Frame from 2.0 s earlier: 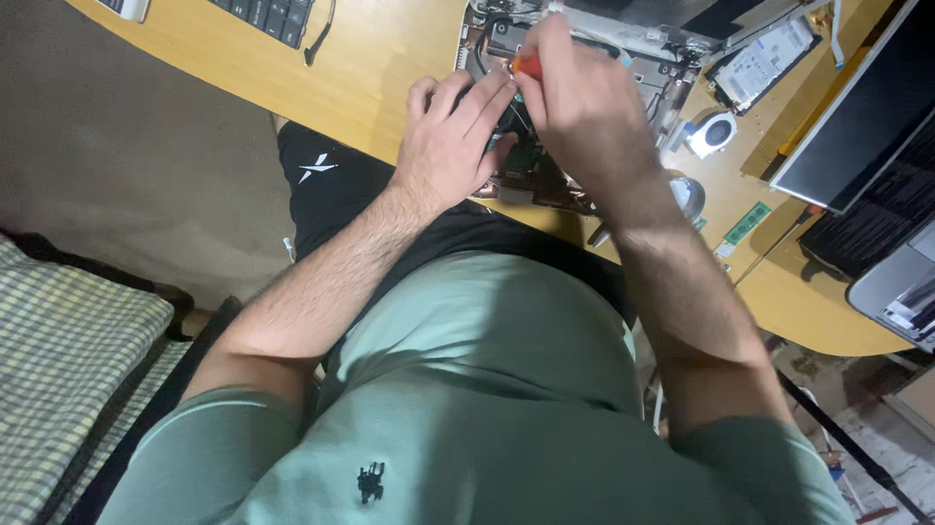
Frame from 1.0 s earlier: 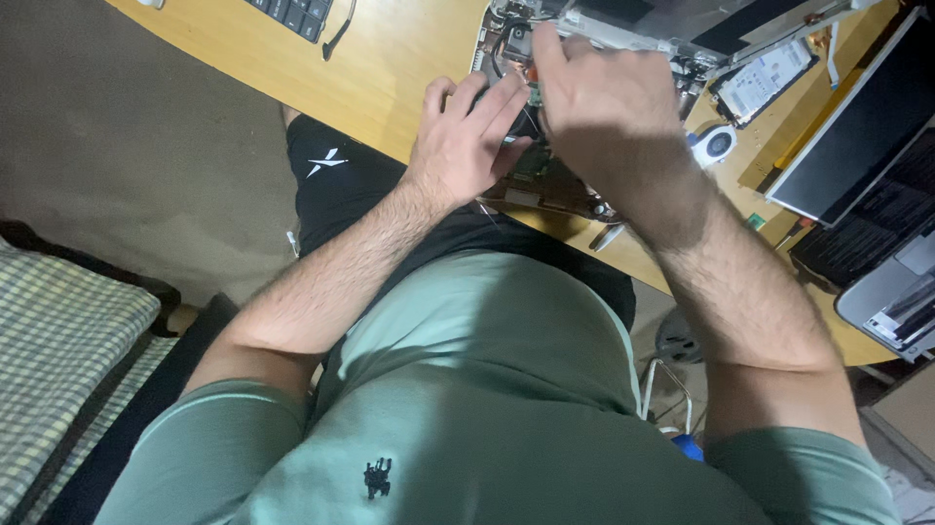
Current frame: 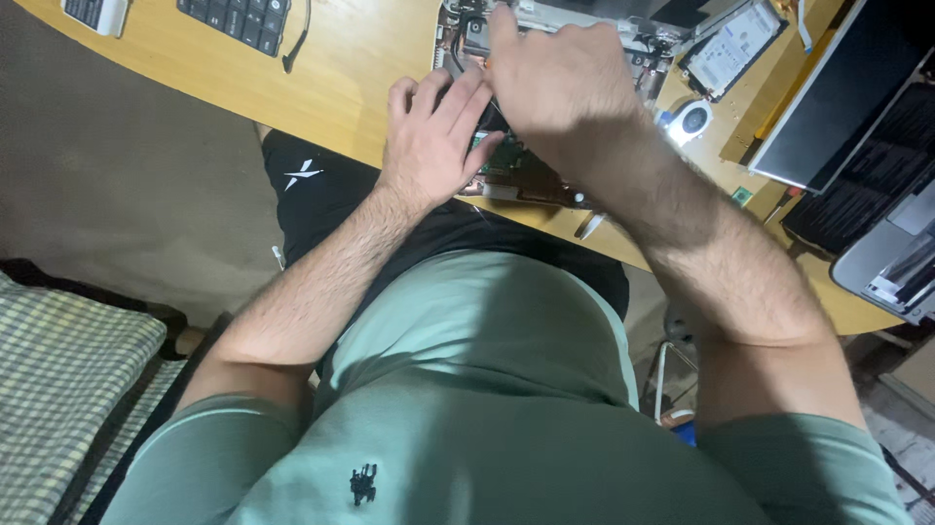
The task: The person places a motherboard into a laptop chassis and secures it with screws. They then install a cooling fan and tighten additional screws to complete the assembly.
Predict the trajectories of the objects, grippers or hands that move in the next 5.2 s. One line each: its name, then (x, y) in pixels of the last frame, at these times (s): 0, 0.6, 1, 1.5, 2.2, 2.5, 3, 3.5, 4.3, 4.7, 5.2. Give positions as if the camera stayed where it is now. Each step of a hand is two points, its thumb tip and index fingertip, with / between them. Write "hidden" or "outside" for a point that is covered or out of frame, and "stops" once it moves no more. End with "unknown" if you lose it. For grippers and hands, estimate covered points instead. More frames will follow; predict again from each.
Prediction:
right hand: (512, 74)/(516, 36) (461, 60)/(514, 28) (498, 68)/outside (487, 49)/(535, 36) (481, 44)/(529, 30) (488, 62)/(517, 41) (490, 39)/(534, 40) (482, 62)/(528, 54) (489, 62)/(520, 38) (485, 56)/(517, 46) (491, 56)/(518, 46)

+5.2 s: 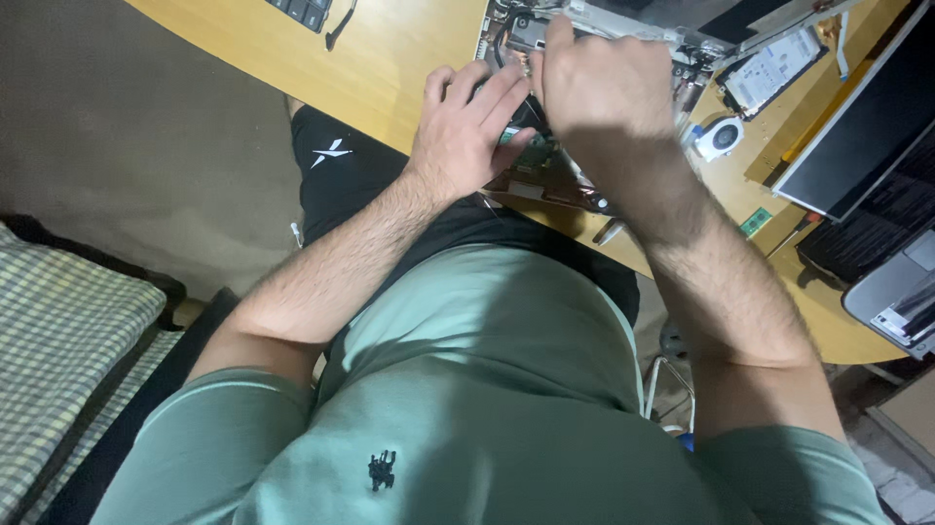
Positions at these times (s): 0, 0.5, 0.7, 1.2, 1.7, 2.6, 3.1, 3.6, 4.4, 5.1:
orange-handled screwdriver: hidden hidden hidden hidden (628, 122) (613, 278) (617, 274) (656, 302) (657, 327) (669, 307)
left hand: (529, 126)/(523, 80) (536, 127)/(526, 79) (531, 127)/(525, 84) (531, 124)/(526, 81) (533, 129)/(527, 77) (541, 129)/(532, 72) (553, 141)/(547, 86) (575, 242)/(575, 237) (646, 257)/(619, 347) (576, 216)/(604, 262)
right hand: (539, 51)/(567, 43) (555, 58)/(553, 34) (552, 60)/(553, 39) (556, 67)/(551, 27) (609, 117)/(622, 108) (613, 280)/(611, 274) (614, 287)/(619, 253) (652, 314)/(634, 302) (650, 344)/(619, 358) (671, 322)/(636, 311)

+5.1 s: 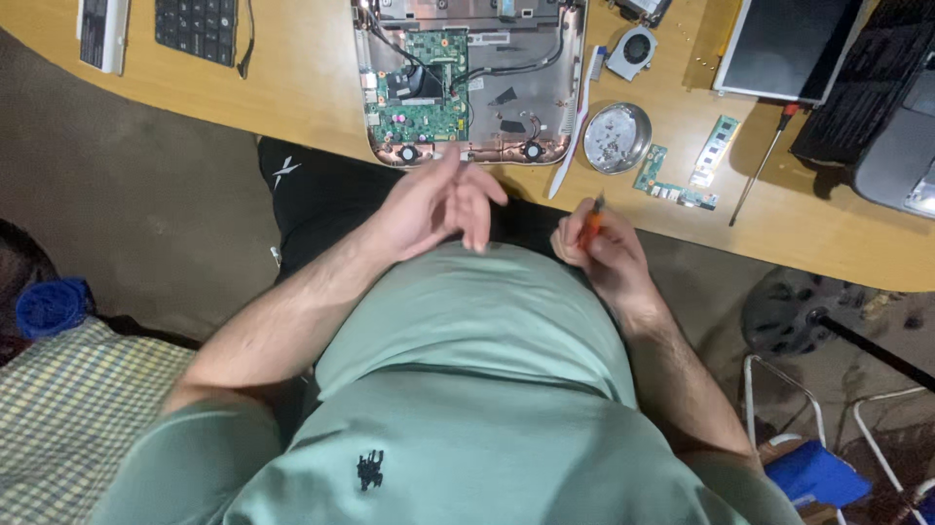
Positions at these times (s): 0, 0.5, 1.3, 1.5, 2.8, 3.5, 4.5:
orange-handled screwdriver: (590, 227) (574, 212) (580, 194) (584, 189) (652, 72) (631, 138) (440, 61)
silver laptop cooling fan: (631, 51) (631, 51) (631, 51) (631, 51) (638, 50) (569, 121) (373, 103)
left hand: (457, 153)/(509, 197) (437, 163)/(439, 161) (436, 161)/(434, 163) (440, 162)/(435, 165) (465, 173)/(477, 150) (517, 168)/(525, 137) (359, 109)/(355, 105)
right hand: (591, 239)/(565, 243) (559, 222)/(550, 226) (562, 190)/(576, 194) (571, 184)/(580, 183) (621, 61)/(654, 37) (580, 124)/(605, 111) (410, 63)/(438, 57)

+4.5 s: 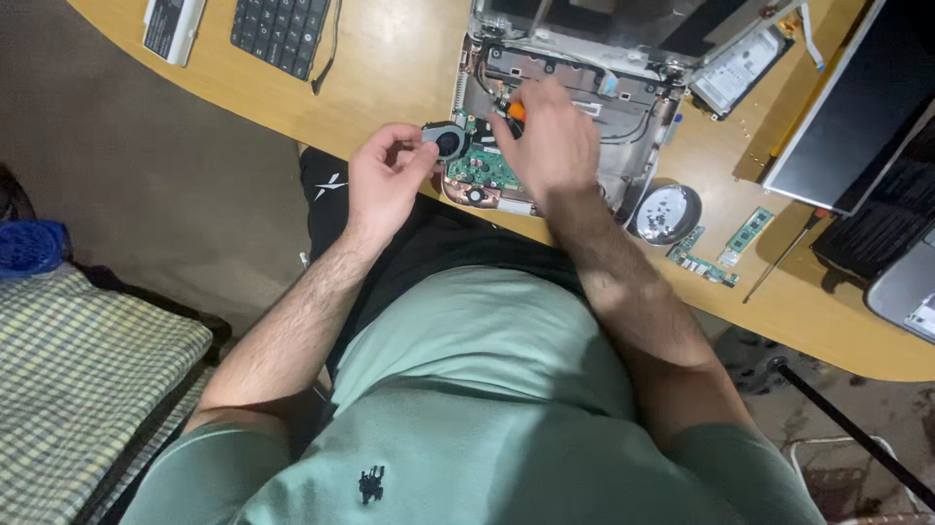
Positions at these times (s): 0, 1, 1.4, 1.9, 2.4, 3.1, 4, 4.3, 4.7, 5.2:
orange-handled screwdriver: (517, 112) (543, 93) (534, 97) (536, 94) (521, 102) (518, 103) (512, 106) stops
silver laptop cooling fan: (444, 141) (476, 104) (477, 108) (480, 99) stops
left hand: (431, 145)/(426, 140) (459, 98)/(461, 107) (459, 102)/(459, 109) (468, 92)/(461, 97) (456, 91)/(454, 81) (456, 100)/(457, 85) (457, 110)/(455, 86) (460, 114)/(457, 80) (461, 120)/(459, 82) (468, 119)/(458, 118)
right hand: (489, 110)/(515, 106) (520, 107)/(513, 86) (508, 94)/(517, 91) (508, 90)/(520, 95) (490, 114)/(500, 80) stops

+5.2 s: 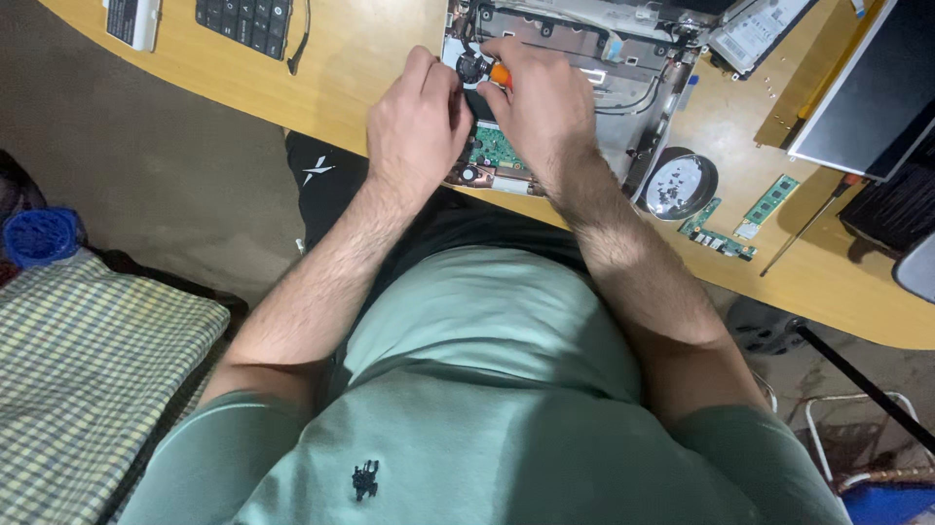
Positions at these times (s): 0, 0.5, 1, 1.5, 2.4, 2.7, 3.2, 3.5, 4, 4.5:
orange-handled screwdriver: (501, 74) (504, 73) (502, 72) (501, 71) (500, 74) (501, 74) (500, 72) (501, 69) (515, 80) (524, 135)
left hand: (459, 94)/(447, 94) (473, 98)/(444, 75) (472, 95)/(446, 74) (450, 90)/(442, 63) (459, 85)/(441, 50) (446, 74)/(438, 38) (449, 67)/(440, 51) (454, 83)/(445, 43) (455, 84)/(442, 45) (458, 90)/(427, 29)
right hand: (487, 88)/(488, 50) (486, 87)/(487, 50) (486, 87)/(487, 50) (483, 87)/(488, 49) (482, 87)/(487, 49) (481, 87)/(487, 49) (480, 87)/(486, 49) (480, 87)/(486, 46) (487, 89)/(509, 37) (510, 132)/(508, 129)

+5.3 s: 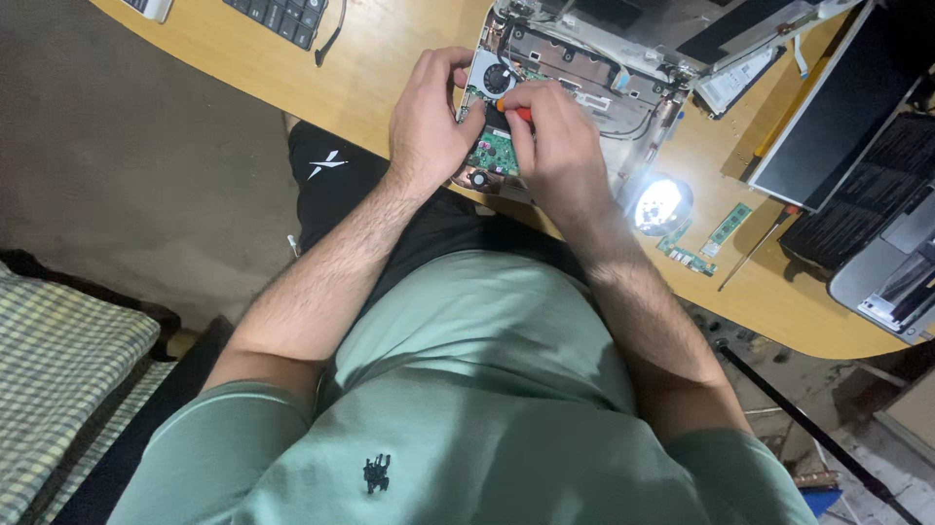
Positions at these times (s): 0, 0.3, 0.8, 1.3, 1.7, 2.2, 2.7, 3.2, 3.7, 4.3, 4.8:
right hand: (513, 112)/(507, 108) (512, 107)/(508, 108) (512, 106)/(508, 103) (498, 102)/(504, 75) (487, 98)/(515, 92) (492, 92)/(520, 99) (509, 93)/(514, 109) (496, 92)/(515, 99) (500, 90)/(509, 99) (492, 84)/(518, 87) (491, 82)/(514, 84)

